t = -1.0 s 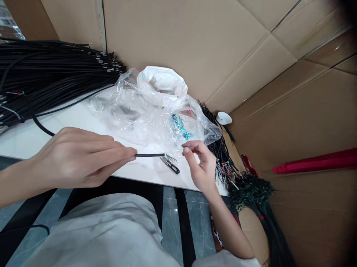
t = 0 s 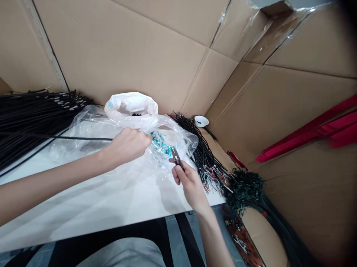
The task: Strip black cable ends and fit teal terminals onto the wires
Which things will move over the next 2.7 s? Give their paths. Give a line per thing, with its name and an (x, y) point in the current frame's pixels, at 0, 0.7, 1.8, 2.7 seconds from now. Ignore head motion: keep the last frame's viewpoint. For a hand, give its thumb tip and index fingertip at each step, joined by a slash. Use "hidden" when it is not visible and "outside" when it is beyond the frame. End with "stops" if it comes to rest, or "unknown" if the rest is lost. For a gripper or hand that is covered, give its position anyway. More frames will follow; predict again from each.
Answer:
black thread snips: (177, 159) (161, 137) (162, 137) (166, 141)
black cable: (70, 138) (75, 136) (96, 132) (94, 122)
left hand: (140, 140)/(141, 145) (140, 136)/(139, 140) (145, 130)/(146, 137) (148, 132)/(148, 137)
right hand: (173, 165)/(169, 161) (163, 138)/(159, 147) (162, 138)/(160, 149) (168, 138)/(165, 146)

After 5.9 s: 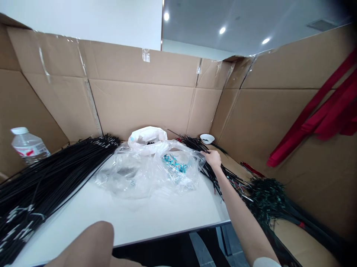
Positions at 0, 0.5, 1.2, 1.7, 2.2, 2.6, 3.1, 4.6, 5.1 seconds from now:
black thread snips: hidden hidden (177, 146) (169, 157) (165, 161) (164, 160) (158, 140) (189, 147) (164, 133)
black cable: hidden hidden hidden outside (44, 157) (34, 123) (35, 96) (78, 122) (67, 107)
right hand: (201, 152)/(204, 153) (208, 149)/(211, 149) (170, 148)/(175, 152) (162, 158)/(169, 161) (158, 163)/(164, 167) (158, 162)/(165, 166) (150, 138)/(151, 142) (180, 149)/(185, 155) unknown

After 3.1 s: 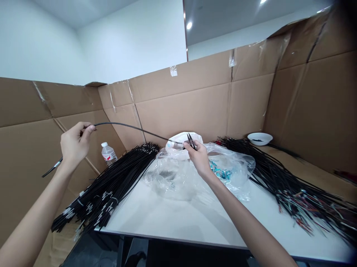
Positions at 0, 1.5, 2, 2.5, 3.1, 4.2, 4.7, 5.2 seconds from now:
black thread snips: (192, 143) (228, 149) (198, 136) (183, 130) (170, 137) (187, 129) (189, 133) (198, 127)
black cable: (114, 123) (132, 135) (126, 125) (131, 116) (140, 113) (130, 122) (124, 116) (136, 158)
left hand: (92, 128)/(94, 128) (129, 136)/(126, 136) (121, 132)/(120, 133) (128, 121)/(129, 125) (140, 117)/(143, 117) (128, 120)/(132, 120) (124, 116)/(129, 119) (110, 157)/(111, 167)
right hand: (184, 142)/(185, 146) (217, 151)/(224, 157) unknown

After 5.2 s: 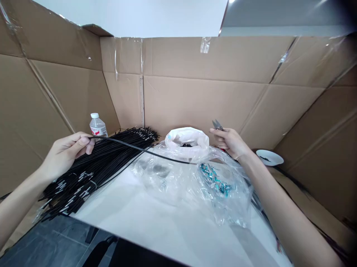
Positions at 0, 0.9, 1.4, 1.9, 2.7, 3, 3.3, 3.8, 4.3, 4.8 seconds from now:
black thread snips: (219, 128) (166, 196) (168, 202) (174, 201) (173, 200) (166, 201) (171, 197) (164, 205) (166, 203) (165, 188)
black cable: (128, 145) (109, 158) (108, 175) (113, 160) (109, 175) (107, 173) (106, 174) (106, 173) (109, 180) (124, 168)
left hand: (92, 136)/(92, 149) (104, 154)/(102, 151) (156, 210)/(157, 209) (159, 197)/(159, 196) (159, 205)/(157, 211) (160, 209)/(155, 216) (155, 210)/(152, 215) (156, 213)/(154, 219) (158, 213)/(155, 220) (158, 198)/(157, 202)
right hand: (209, 131)/(218, 135) (156, 201)/(152, 213) (153, 205)/(159, 217) (161, 204)/(163, 210) (155, 209)/(164, 211) (153, 214)/(165, 215) (160, 205)/(172, 209) (152, 217)/(164, 218) (156, 218)/(164, 216) (155, 196)/(163, 199)

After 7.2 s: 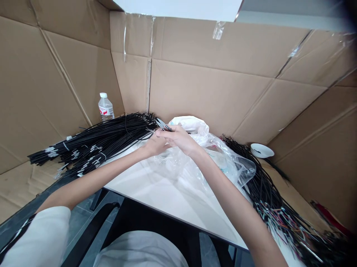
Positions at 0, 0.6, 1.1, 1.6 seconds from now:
black thread snips: (165, 127) (171, 151) (164, 164) (161, 173)
black cable: (131, 137) (123, 141) (121, 137) (128, 141)
right hand: (155, 134)/(162, 136) (159, 155)/(161, 158) (153, 169)/(155, 172) (148, 179)/(153, 184)

